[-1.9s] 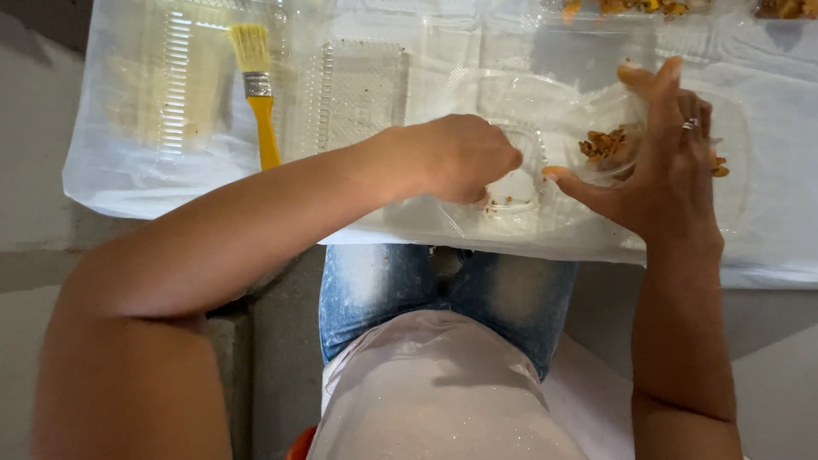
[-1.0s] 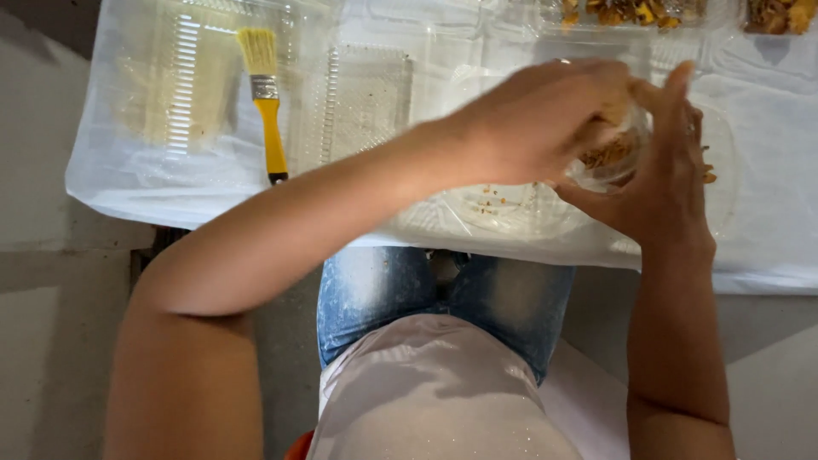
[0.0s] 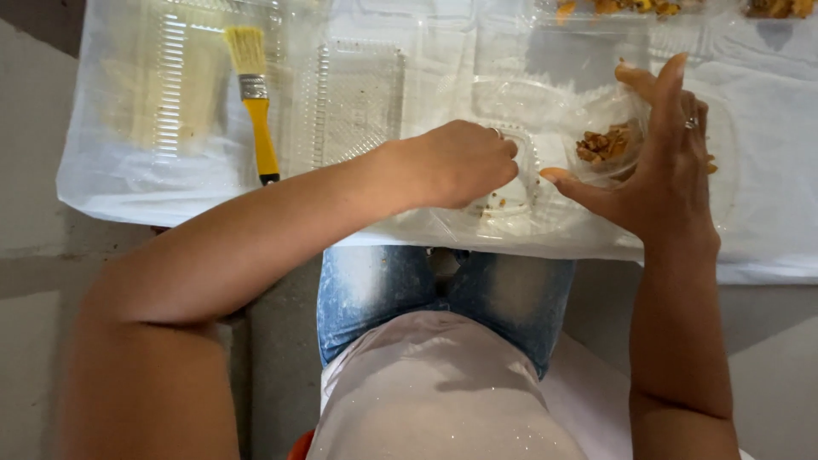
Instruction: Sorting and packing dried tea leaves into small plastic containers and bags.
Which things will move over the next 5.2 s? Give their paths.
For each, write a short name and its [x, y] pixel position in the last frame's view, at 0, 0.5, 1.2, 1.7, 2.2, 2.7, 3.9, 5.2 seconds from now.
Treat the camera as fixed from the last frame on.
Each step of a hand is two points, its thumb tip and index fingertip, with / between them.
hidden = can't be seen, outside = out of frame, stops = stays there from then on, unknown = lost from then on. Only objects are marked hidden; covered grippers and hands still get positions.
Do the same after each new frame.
clear zip bag: [611, 138] [610, 140] [616, 138] [652, 140] [718, 126] [602, 116] [280, 91] [351, 99]
left hand: [464, 170]/[474, 183] [487, 197]/[520, 197] [491, 178]/[517, 175] [605, 115]/[641, 113] [650, 158]/[714, 76] [591, 123]/[615, 82] outside/[242, 37] [114, 39]/[93, 48]
right hand: [546, 171]/[682, 71] [544, 168]/[671, 69] [553, 168]/[685, 69] [593, 155]/[812, 70] [770, 70]/outside [709, 94]/[679, 97] [533, 185]/[566, 99] [532, 236]/[532, 214]

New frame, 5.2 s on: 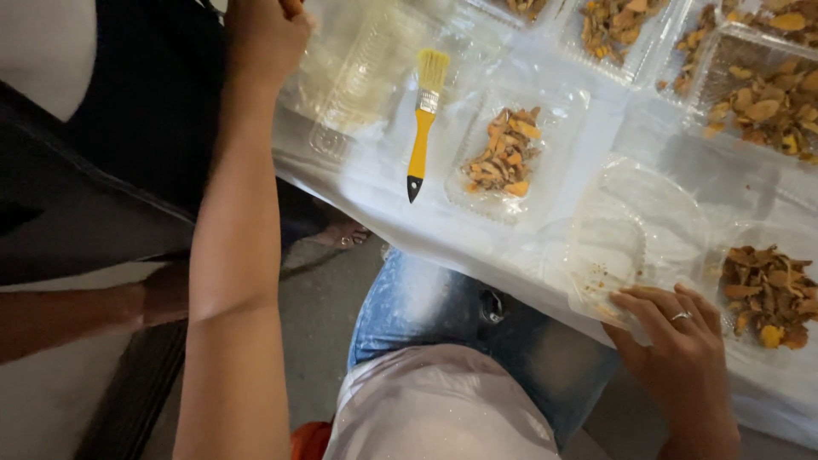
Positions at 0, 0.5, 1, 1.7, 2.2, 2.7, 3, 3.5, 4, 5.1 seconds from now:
clear zip bag: hidden hidden [699, 351] [743, 426] [679, 407] [650, 412] [661, 402] [652, 399] [720, 383] outside
right hand: [608, 316]/[616, 296] [593, 336]/[626, 282] [761, 432]/[753, 296] outside [706, 327]/[701, 244] [677, 320]/[656, 232] outside/[672, 313] [689, 395]/[660, 253] [720, 444]/[717, 256] outside

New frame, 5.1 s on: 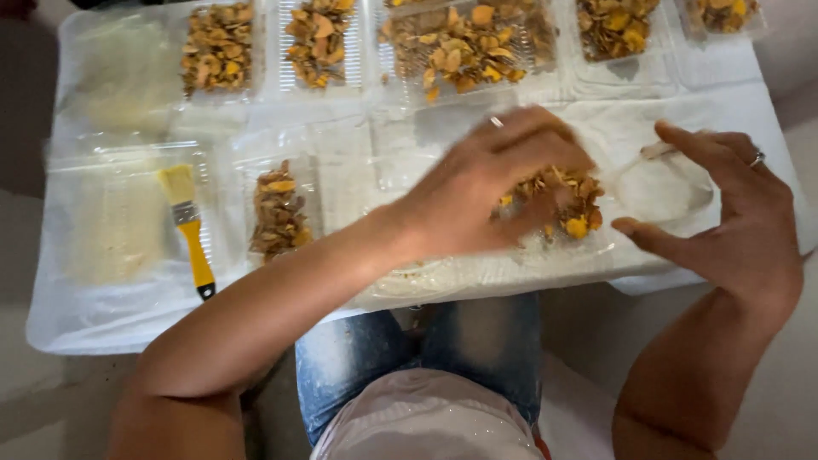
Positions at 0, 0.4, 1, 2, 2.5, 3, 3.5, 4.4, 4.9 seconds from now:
clear zip bag: [662, 189] [650, 199] [638, 192] [591, 211] [573, 201] [570, 199] [574, 195] [612, 190] [575, 193]
yellow-handled paintbrush: [188, 225] [188, 225] [188, 225] [188, 225] [188, 225] [188, 225] [157, 186] [306, 89] [306, 89]
round clear hinged clamshell container: [486, 230] [486, 230] [486, 230] [486, 230] [486, 230] [486, 230] [486, 230] [486, 230] [480, 275]
left hand: [560, 195]/[585, 186] [550, 189]/[563, 181] [521, 180]/[556, 177] [555, 162]/[542, 162] [538, 181]/[551, 175] [307, 218]/[302, 204] [175, 211]/[161, 206] [459, 127]/[450, 136] [463, 211]/[442, 226]
right hand: [615, 229]/[656, 128] [620, 234]/[637, 148] [610, 230]/[642, 142] [568, 232]/[599, 149] [560, 237]/[586, 148] [560, 237]/[587, 143] [566, 239]/[595, 141] [587, 239]/[640, 137] unknown

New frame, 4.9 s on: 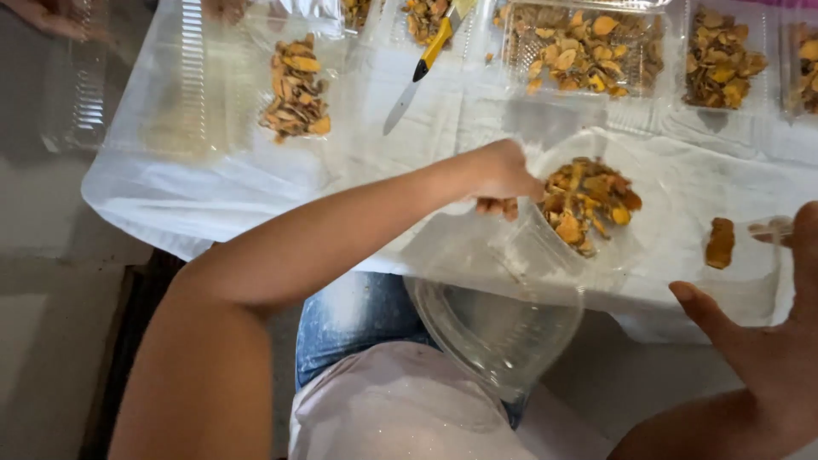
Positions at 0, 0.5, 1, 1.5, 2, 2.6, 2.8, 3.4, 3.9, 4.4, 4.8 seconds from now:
clear zip bag: [656, 214] [621, 206] [586, 197] [572, 180] [555, 190] [552, 197] [547, 198] [540, 189] [532, 182] [554, 178] [565, 171]
round clear hinged clamshell container: [543, 262] [505, 246] [522, 185] stops
pinch of dried orange-brown slices: hidden hidden hidden hidden hidden [495, 181] [513, 177] [508, 179] [508, 175] [551, 182] [568, 182]
left hand: [540, 200]/[514, 208] [470, 216]/[470, 227] [515, 255]/[526, 265] [529, 204]/[561, 187] [464, 221]/[491, 171] [457, 183]/[481, 178] [491, 173]/[488, 169] [491, 194]/[506, 177] [497, 178]/[494, 165] [527, 191]/[531, 186] [442, 175]/[451, 161]

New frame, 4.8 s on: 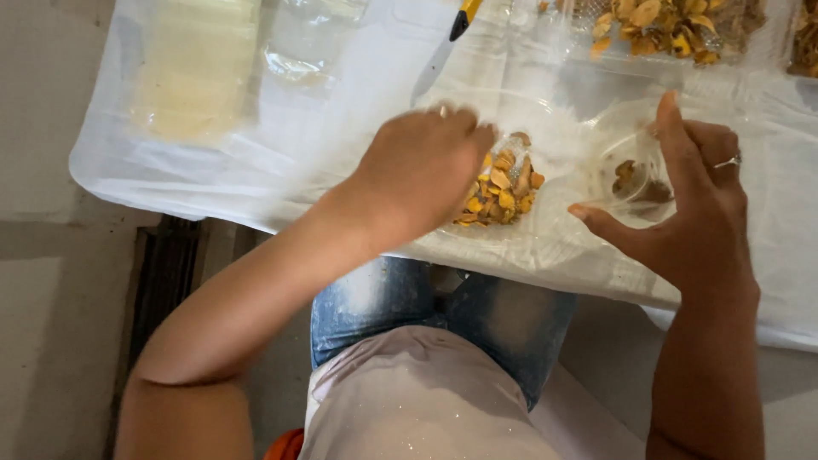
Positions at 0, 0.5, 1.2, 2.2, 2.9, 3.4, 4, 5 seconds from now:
clear zip bag: [629, 169] [624, 176] [617, 182] [610, 181] [618, 176] [641, 189] [629, 188] [622, 191]
pinch of dried orange-brown slices: [631, 181] [623, 189] [616, 194] [614, 191] hidden hidden hidden hidden
pinch of dried orange-brown slices: hidden hidden hidden [577, 167] [609, 177] hidden hidden hidden
left hand: [477, 166]/[488, 149] [446, 182]/[451, 180] [464, 193]/[486, 175] [568, 184]/[557, 168] [592, 181]/[607, 178] [609, 223]/[626, 186] [501, 220]/[507, 178] [494, 192]/[509, 204]
right hand: [577, 210]/[667, 106] [573, 218]/[653, 120] [570, 222]/[640, 126] [559, 219]/[639, 126] [566, 208]/[648, 115] [594, 207]/[677, 124] [583, 226]/[658, 126] [575, 229]/[647, 133]

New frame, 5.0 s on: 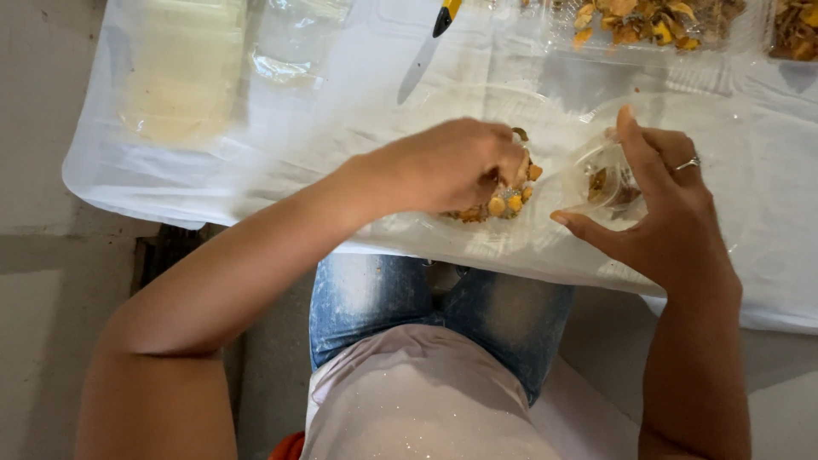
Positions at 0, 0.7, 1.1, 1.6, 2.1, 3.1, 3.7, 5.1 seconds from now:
clear zip bag: [606, 176] [579, 178] [591, 174] [589, 168] [607, 157] [603, 166] [601, 168] [608, 162]
pinch of dried orange-brown slices: [501, 176] [565, 166] [590, 153] [586, 167] hidden hidden hidden hidden
left hand: [480, 185]/[495, 195] [565, 170]/[565, 144] [543, 152]/[593, 139] [575, 159]/[576, 122] [552, 135]/[565, 116] [500, 214]/[493, 190] [515, 218]/[516, 201] [619, 129]/[604, 112]
right hand: [563, 218]/[626, 118] [545, 212]/[582, 115] [554, 211]/[612, 92] [550, 214]/[618, 98] [573, 204]/[645, 91] [568, 207]/[637, 101] [569, 209]/[635, 104] [571, 184]/[653, 87]

